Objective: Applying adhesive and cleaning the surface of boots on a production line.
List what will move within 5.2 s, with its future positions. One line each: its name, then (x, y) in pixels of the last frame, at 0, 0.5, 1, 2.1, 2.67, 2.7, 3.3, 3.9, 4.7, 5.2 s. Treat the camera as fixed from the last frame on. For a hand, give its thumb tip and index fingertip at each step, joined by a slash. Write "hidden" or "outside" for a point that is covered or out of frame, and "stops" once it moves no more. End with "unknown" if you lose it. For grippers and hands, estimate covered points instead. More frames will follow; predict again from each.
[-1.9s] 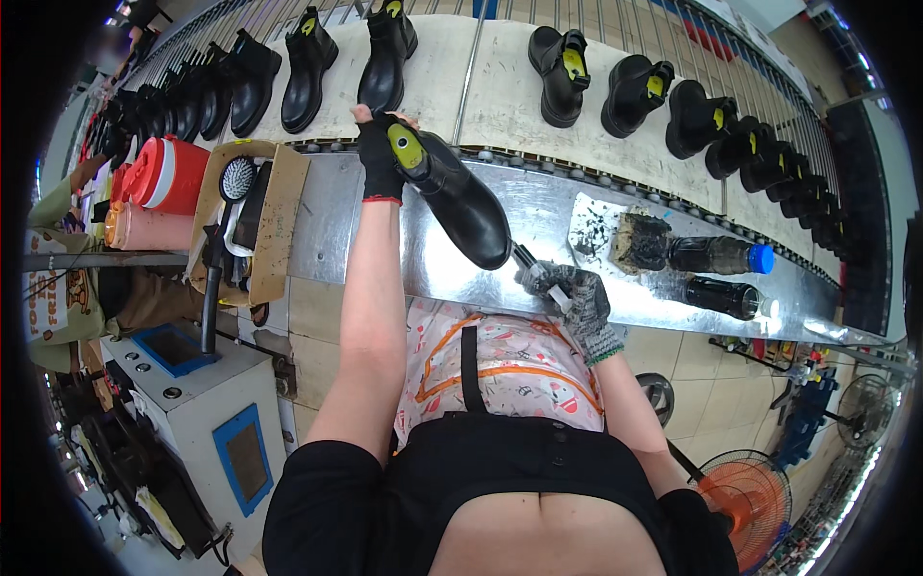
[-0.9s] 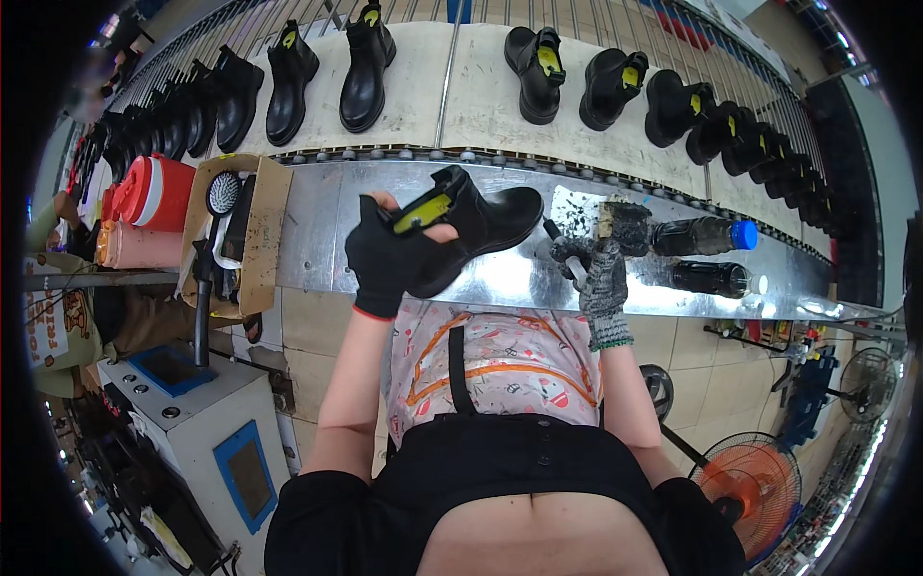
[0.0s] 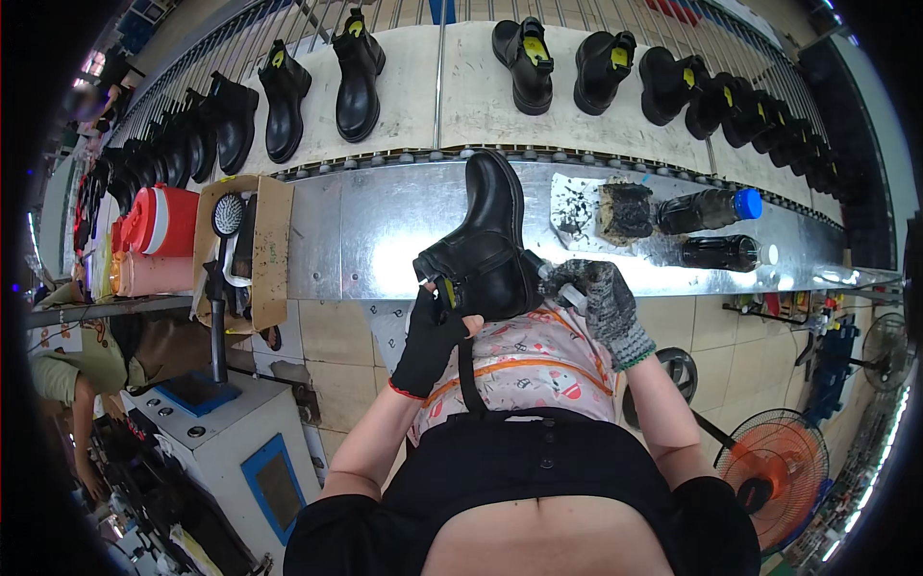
black ankle boot with yellow-green insole: (486, 242) (493, 239) (484, 226) (479, 59) stops
black ankle boot with yellow-green insole: (358, 79) (358, 79) (358, 79) (361, 71) (386, 163) (388, 173) (408, 236) (406, 224) (425, 222) (415, 213)
syringe applicator with black tip: (552, 279) (572, 307) (575, 299) (618, 287) (625, 270) (625, 268) (622, 270) (587, 249) (534, 212) (515, 212)
left hand: (479, 317)/(458, 277) (498, 302)/(474, 274) (473, 272)/(474, 251) (396, 80)/(350, 78) (409, 209)/(371, 187) (414, 220)/(375, 195) (398, 123)/(439, 153) (345, 148)/(403, 217) (363, 158)/(422, 230) (345, 143)/(397, 209)
right hand: (568, 276)/(551, 278) (596, 336)/(579, 338) (585, 343)/(577, 338) (623, 289)/(616, 271) (626, 278)/(618, 263) (621, 276)/(615, 261) (616, 275)/(625, 255) (599, 291)/(593, 275) (539, 294)/(536, 244) (525, 292)/(513, 249)

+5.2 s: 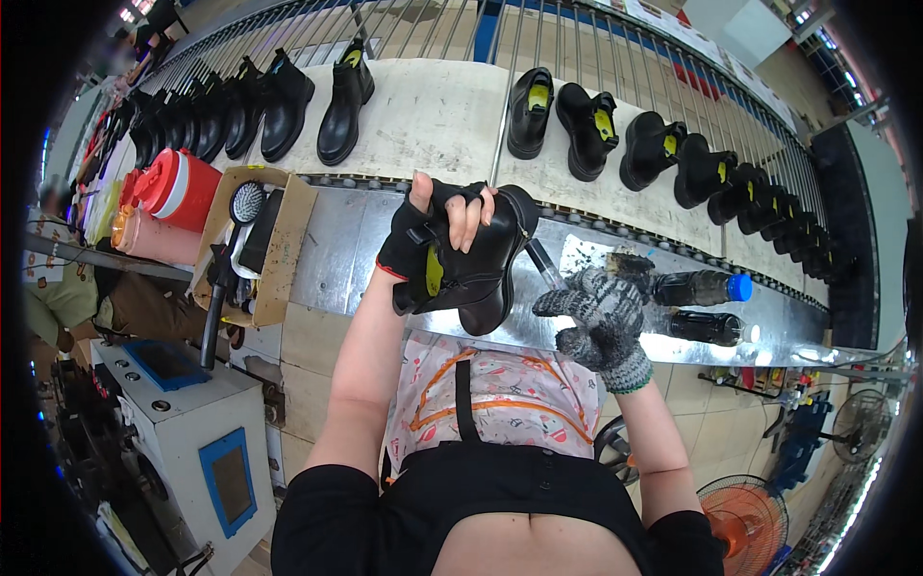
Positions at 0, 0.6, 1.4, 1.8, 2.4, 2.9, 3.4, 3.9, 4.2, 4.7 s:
black ankle boot with yellow-green insole: (479, 259) (448, 240) (470, 226) (474, 230) (479, 255) (490, 287) (508, 297) (514, 300) (521, 294) (519, 282)
syringe applicator with black tip: (548, 269) (508, 279) (541, 306) (558, 317) (571, 310) (572, 311) (564, 327) (568, 349) (585, 364) (599, 373)
left hand: (412, 169)/(445, 246) (362, 151)/(398, 206) (408, 130)/(445, 148) (439, 139)/(439, 141) (449, 213)/(402, 191) (477, 295)/(419, 261) (489, 337)/(465, 290) (501, 343)/(490, 302) (505, 325)/(501, 299) (482, 293)/(496, 290)
right hand: (544, 344)/(540, 303) (517, 317)/(507, 308) (552, 313)/(537, 314) (596, 308)/(558, 322) (598, 306)/(570, 315) (581, 317)/(570, 317) (587, 334)/(566, 340) (582, 367)/(573, 367) (602, 389)/(583, 393) (633, 386)/(609, 371)

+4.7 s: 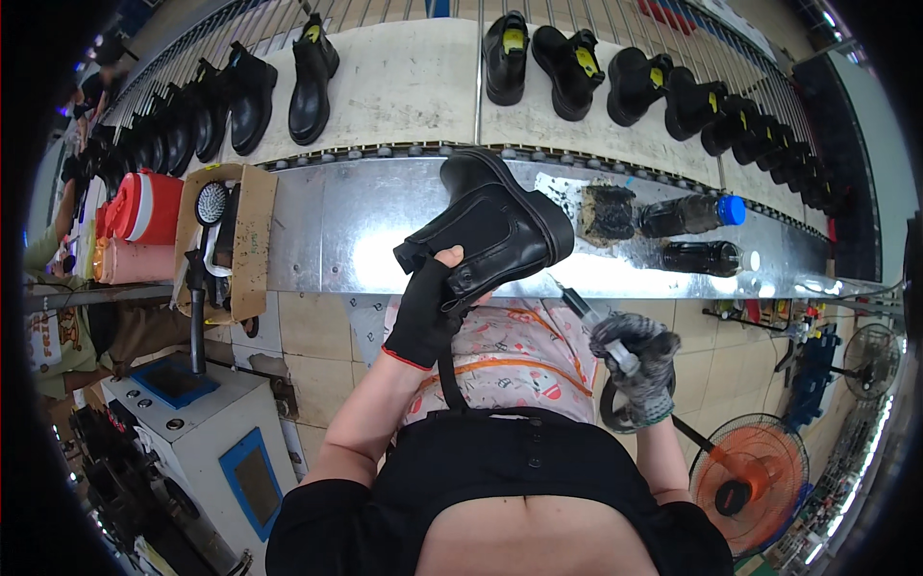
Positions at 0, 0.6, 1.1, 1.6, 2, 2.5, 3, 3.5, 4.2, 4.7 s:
black ankle boot with yellow-green insole: (490, 230) (423, 58) stops
black ankle boot with yellow-green insole: (312, 82) (312, 82) (319, 78) (328, 141) (413, 204) (406, 222) (373, 227) (411, 219) (415, 223) (396, 214)
syringe applicator with black tip: (593, 321) (594, 280) (600, 290) (595, 270) (596, 266) (587, 270) (594, 268) (537, 207) (509, 206) (486, 202)
left hand: (451, 247)/(468, 243) (431, 52)/(404, 50) (338, 90)/(312, 87) (344, 151)/(326, 146) (433, 230)/(391, 199) (406, 115)/(432, 147) (318, 154)/(367, 204) (361, 143)/(406, 211) (365, 146)/(408, 216) (331, 135)/(374, 194)
right hand: (632, 333)/(604, 318) (580, 274)/(587, 264) (606, 298)/(597, 279) (593, 272)/(580, 259) (577, 273)/(574, 276) (590, 270)/(591, 255) (595, 273)/(598, 256) (544, 276)/(544, 241) (511, 280)/(511, 233) (497, 247)/(518, 239)

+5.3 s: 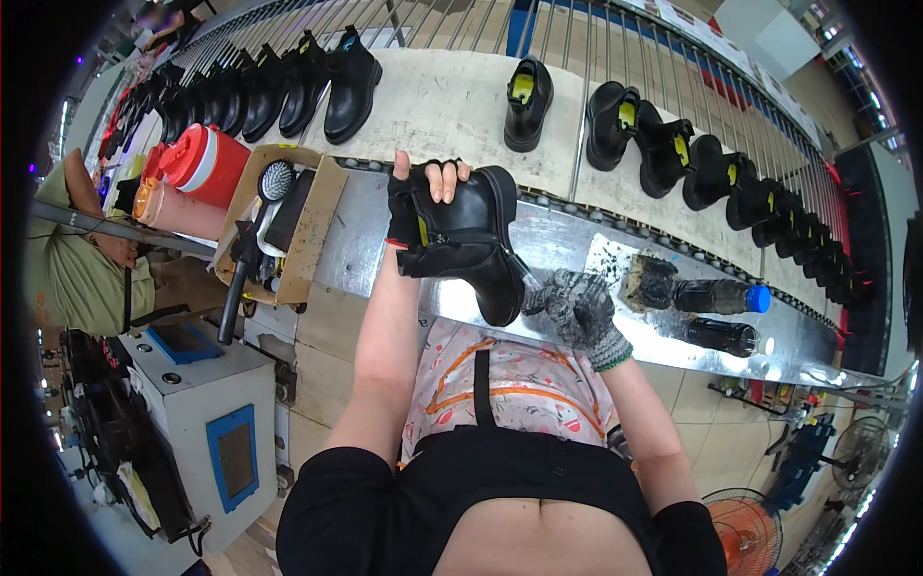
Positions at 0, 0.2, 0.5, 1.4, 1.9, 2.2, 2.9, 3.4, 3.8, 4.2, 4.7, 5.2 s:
black ankle boot with yellow-green insole: (469, 238) (467, 237) (481, 229) (493, 239) (500, 271) (515, 291) (527, 293) (541, 283) (531, 252) (503, 209) (484, 89) (495, 97)
syringe applicator with black tip: (529, 279) (541, 297) (555, 308) (589, 313) (592, 308) (585, 313) (585, 354) (602, 361) (648, 317) (634, 321) (629, 331) (633, 339)
left hand: (397, 150)/(428, 201) (395, 149)/(429, 193) (409, 133)/(445, 170) (466, 179)/(435, 162) (487, 260)/(430, 235) (491, 313)/(448, 279) (516, 337)/(512, 305) (525, 307)/(531, 295) (495, 266)/(513, 260) (458, 218)/(489, 219) (494, 93)/(464, 87) (377, 80)/(341, 86)
right hand: (540, 306)/(530, 307) (554, 316)/(548, 321) (570, 319)/(554, 324) (603, 309)/(588, 317) (599, 317)/(594, 313) (605, 316)/(585, 323) (601, 366)/(582, 374) (608, 403)/(592, 398) (631, 336)/(656, 318) (613, 332)/(634, 315) (613, 325)/(622, 322) (613, 334)/(622, 330)

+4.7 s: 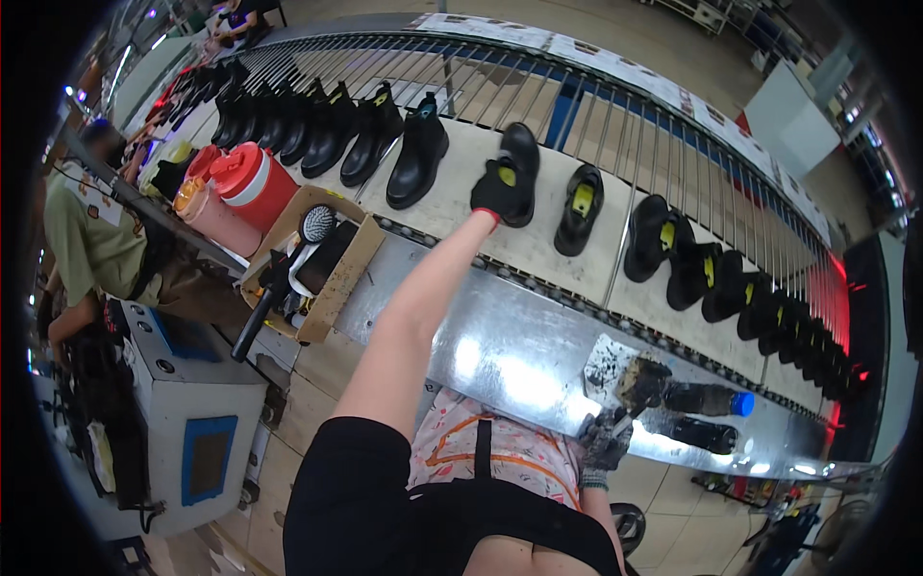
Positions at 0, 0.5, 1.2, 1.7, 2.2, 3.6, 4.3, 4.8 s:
black ankle boot with yellow-green insole: (515, 173) (534, 192) stops
black ankle boot with teal insole: (418, 153) (403, 149) (455, 286) (480, 331) (500, 334) (509, 352) (470, 308) (476, 304)
syringe applicator with black tip: (620, 422) (623, 429) (619, 418) (627, 429) (619, 426) (574, 378) (531, 375) (539, 385)
left hand: (524, 179)/(496, 167) (415, 144)/(379, 142) (467, 295)/(438, 282) (431, 242)/(457, 234) (462, 268)/(499, 311) (450, 323)/(500, 354) (391, 225)/(441, 261) (403, 212)/(448, 239)
right hand: (606, 415)/(615, 413) (605, 423)/(614, 419) (601, 419)/(610, 409) (614, 431)/(625, 421) (622, 430)/(632, 415) (566, 425)/(578, 408) (542, 392)/(532, 399) (562, 384)/(538, 385)

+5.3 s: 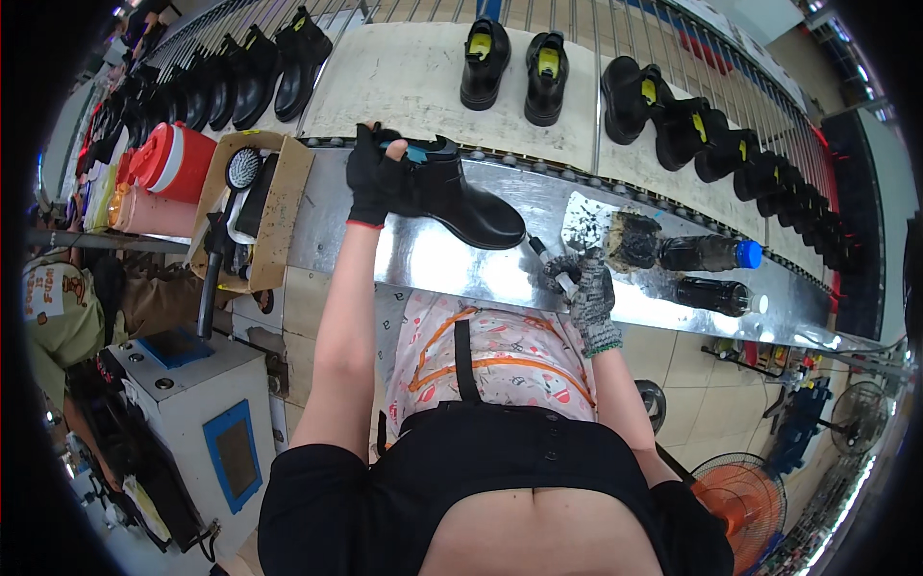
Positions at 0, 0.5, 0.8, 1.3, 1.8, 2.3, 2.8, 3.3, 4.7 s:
black ankle boot with teal insole: (450, 194) (478, 230) (485, 243) (483, 242) (493, 238) (494, 230) (460, 179) (413, 54) (424, 54)
black ankle boot with yellow-green insole: (300, 65) (300, 65) (300, 65) (300, 65) (300, 65) (300, 65) (300, 65) (300, 65) (414, 179)
syringe applicator with black tip: (552, 265) (564, 247) (551, 248) (547, 284) (567, 312) (567, 304) (639, 273) (625, 283) (614, 291)
left hand: (406, 141)/(377, 124) (461, 241)/(402, 221) (463, 278)/(423, 248) (463, 302)/(444, 253) (490, 295)/(468, 254) (477, 266)/(480, 243) (426, 201)/(447, 184) (437, 52)/(412, 46) (428, 234)/(394, 209)
right hand: (574, 256)/(554, 262) (582, 240)/(559, 252) (568, 250)/(545, 261) (573, 266)/(544, 281) (588, 333)/(565, 340) (580, 342)/(564, 344) (614, 290)/(644, 270) (600, 290)/(607, 285) (590, 293)/(588, 293)

